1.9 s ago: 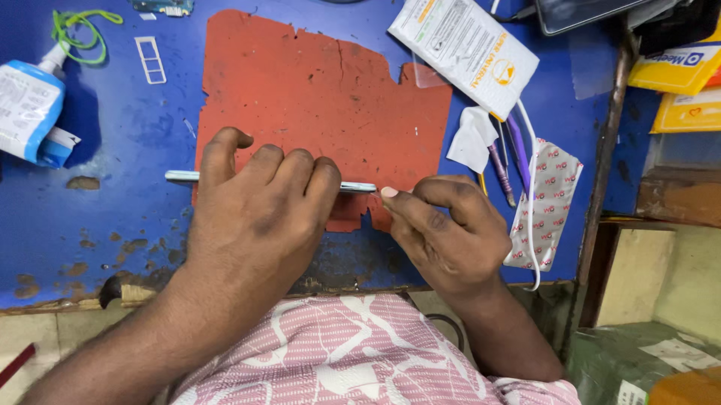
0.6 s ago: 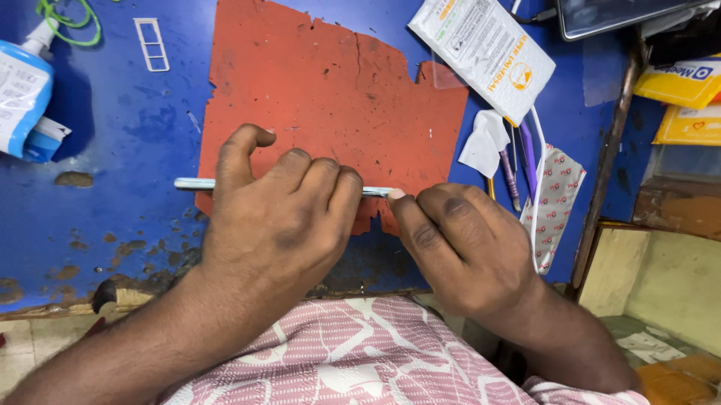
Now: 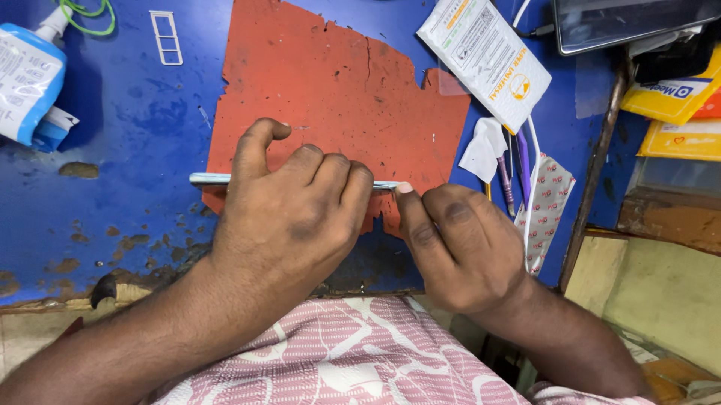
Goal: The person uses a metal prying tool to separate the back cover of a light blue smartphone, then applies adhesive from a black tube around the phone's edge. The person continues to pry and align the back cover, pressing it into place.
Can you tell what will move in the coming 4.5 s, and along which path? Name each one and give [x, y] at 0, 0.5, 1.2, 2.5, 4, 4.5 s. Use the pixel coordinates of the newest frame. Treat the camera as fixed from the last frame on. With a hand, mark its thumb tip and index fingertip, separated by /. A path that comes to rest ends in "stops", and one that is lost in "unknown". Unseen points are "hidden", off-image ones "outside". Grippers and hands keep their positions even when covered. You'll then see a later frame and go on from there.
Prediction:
light blue smartphone: [297, 183] [299, 184] [300, 193] [301, 205] hidden [323, 188]
left hand: [347, 198]/[338, 189] [341, 206]/[340, 189] [342, 220]/[336, 214] [335, 231]/[339, 214] [356, 214]/[352, 190] [323, 220]/[305, 199]
right hand: [416, 205]/[413, 186] [406, 212]/[412, 188] [402, 216]/[406, 193] [410, 225]/[405, 203] [394, 230]/[405, 206] [403, 212]/[407, 194]

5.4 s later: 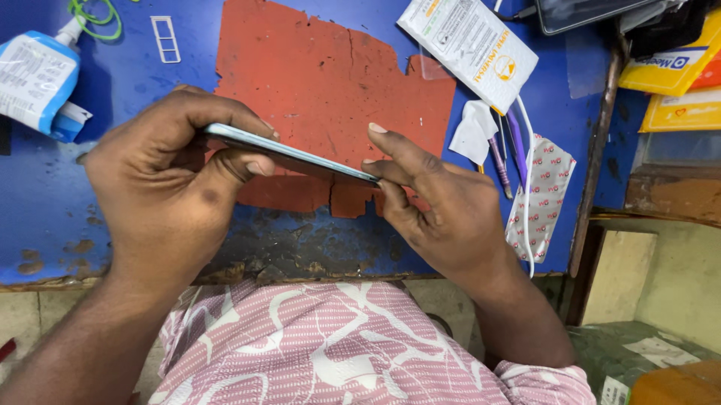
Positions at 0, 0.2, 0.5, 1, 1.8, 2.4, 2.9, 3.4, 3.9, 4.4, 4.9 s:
light blue smartphone: [293, 155] [296, 157] [305, 160] [305, 157] [296, 150] [304, 152] [308, 152] [315, 160] [313, 161] [316, 169] [325, 173]
left hand: [266, 135]/[255, 121] [273, 139]/[265, 128] [287, 141]/[278, 134] [288, 149]/[278, 133] [273, 138]/[257, 120] [287, 140]/[275, 127] [291, 138]/[285, 126] [310, 160]/[296, 147] [317, 161]/[294, 148] [329, 175]/[308, 142] [337, 184]/[319, 141]
right hand: [382, 177]/[381, 125] [384, 180]/[375, 132] [379, 179]/[372, 145] [380, 183]/[374, 168] [391, 180]/[391, 162] [383, 184]/[381, 151] [380, 184]/[381, 165] [368, 174]/[388, 151] [365, 186]/[398, 169] [356, 181]/[398, 178] [358, 189]/[401, 185]

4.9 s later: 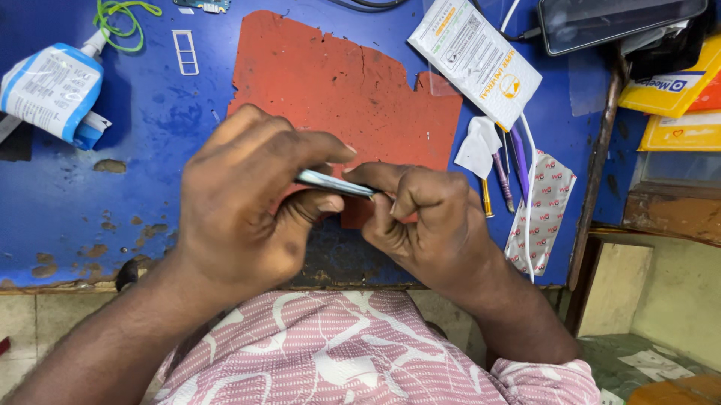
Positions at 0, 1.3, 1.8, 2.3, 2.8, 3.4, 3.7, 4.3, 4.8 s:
light blue smartphone: [336, 186] [355, 206] [349, 193] [369, 207] [388, 198] [396, 208] [390, 205] [332, 183] [329, 242]
left hand: [348, 197]/[333, 156] [371, 214]/[376, 163] [392, 205]/[340, 98] [417, 202]/[365, 146] [392, 180]/[433, 185] [435, 227]/[475, 232] [419, 206]/[452, 204] [386, 189]/[304, 86] [269, 236]/[264, 167]
right hand: [366, 201]/[409, 198] [364, 214]/[418, 233] [368, 195]/[425, 189] [403, 209]/[451, 232] [428, 213]/[481, 223] [439, 220]/[503, 229] [415, 211]/[476, 205] [440, 239]/[464, 162] [342, 262]/[352, 234]

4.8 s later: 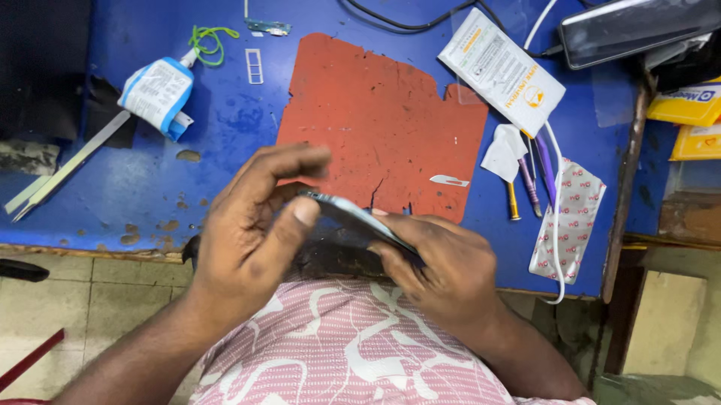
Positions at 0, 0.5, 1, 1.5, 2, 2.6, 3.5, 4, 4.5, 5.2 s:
light blue smartphone: [363, 222] [382, 200] [257, 193] [317, 200] [357, 169] [352, 171] [364, 188] [342, 158] [327, 141] [405, 162]
small metal scalpel blade: [449, 180] hidden hidden hidden hidden [386, 139] [396, 150] [447, 129] hidden hidden
left hand: [312, 211]/[311, 153] [351, 270]/[324, 146] [180, 131]/[271, 99] [328, 180]/[333, 150] [350, 162]/[339, 140] [353, 169]/[350, 143] [369, 186]/[356, 162] [316, 135]/[314, 111] [295, 113]/[285, 57] [313, 148]/[343, 134]
right hand: [373, 244]/[383, 215] [379, 217]/[378, 211] [444, 176]/[448, 164] [454, 200]/[459, 192] [432, 167]/[446, 153] [399, 161]/[406, 142] [402, 160]/[404, 139] [448, 137]/[454, 124] [442, 177]/[441, 168] [453, 180]/[451, 161]

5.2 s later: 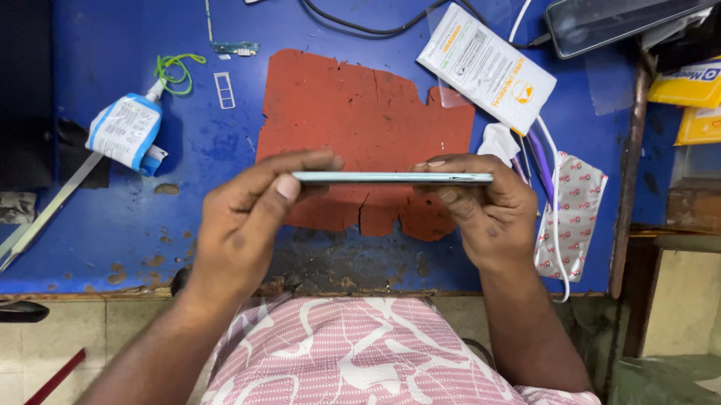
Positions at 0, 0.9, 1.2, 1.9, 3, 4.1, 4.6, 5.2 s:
light blue smartphone: [389, 178] [379, 209] [379, 205] [382, 197] [389, 202] [357, 179] [320, 160] [314, 162]
left hand: [290, 176]/[321, 155] [344, 229]/[353, 205] [349, 230]/[357, 198] [357, 214]/[356, 175] [358, 221]/[359, 173] [276, 148]/[296, 110] [323, 169]/[293, 138] [353, 183]/[291, 147]
right hand: [441, 190]/[439, 171] [418, 211]/[426, 190] [421, 211]/[429, 190] [423, 210]/[433, 188] [428, 212]/[441, 193] [386, 215]/[403, 192] [366, 183]/[374, 125] [347, 194]/[392, 184]

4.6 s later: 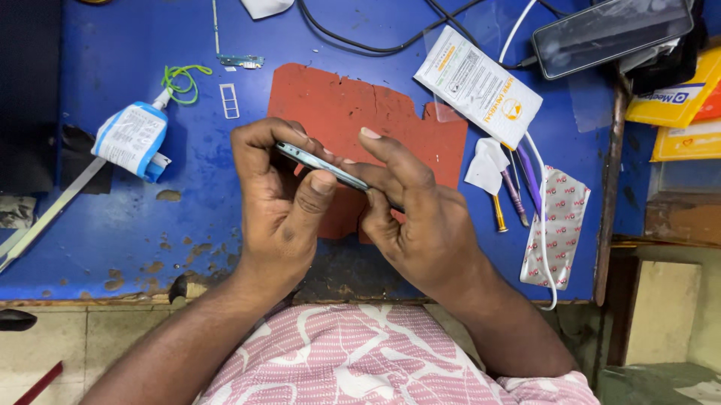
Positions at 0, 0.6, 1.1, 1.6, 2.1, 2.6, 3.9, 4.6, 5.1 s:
light blue smartphone: [324, 169] [318, 171] [330, 175] [349, 177] [362, 186] [381, 193] [383, 196] [384, 196] [380, 202]
left hand: [328, 177]/[297, 147] [354, 191]/[295, 155] [371, 196]/[317, 157] [400, 195]/[336, 158] [410, 202]/[348, 167] [419, 217]/[383, 175] [436, 219]/[443, 207] [431, 211]/[452, 204] [397, 207]/[406, 171]
right hand: [367, 192]/[378, 136] [350, 202]/[393, 192] [398, 195]/[430, 180] [374, 195]/[420, 192] [379, 206]/[437, 236] [411, 219]/[467, 258] [437, 227]/[474, 241] [427, 235]/[467, 235] [468, 193]/[524, 186]

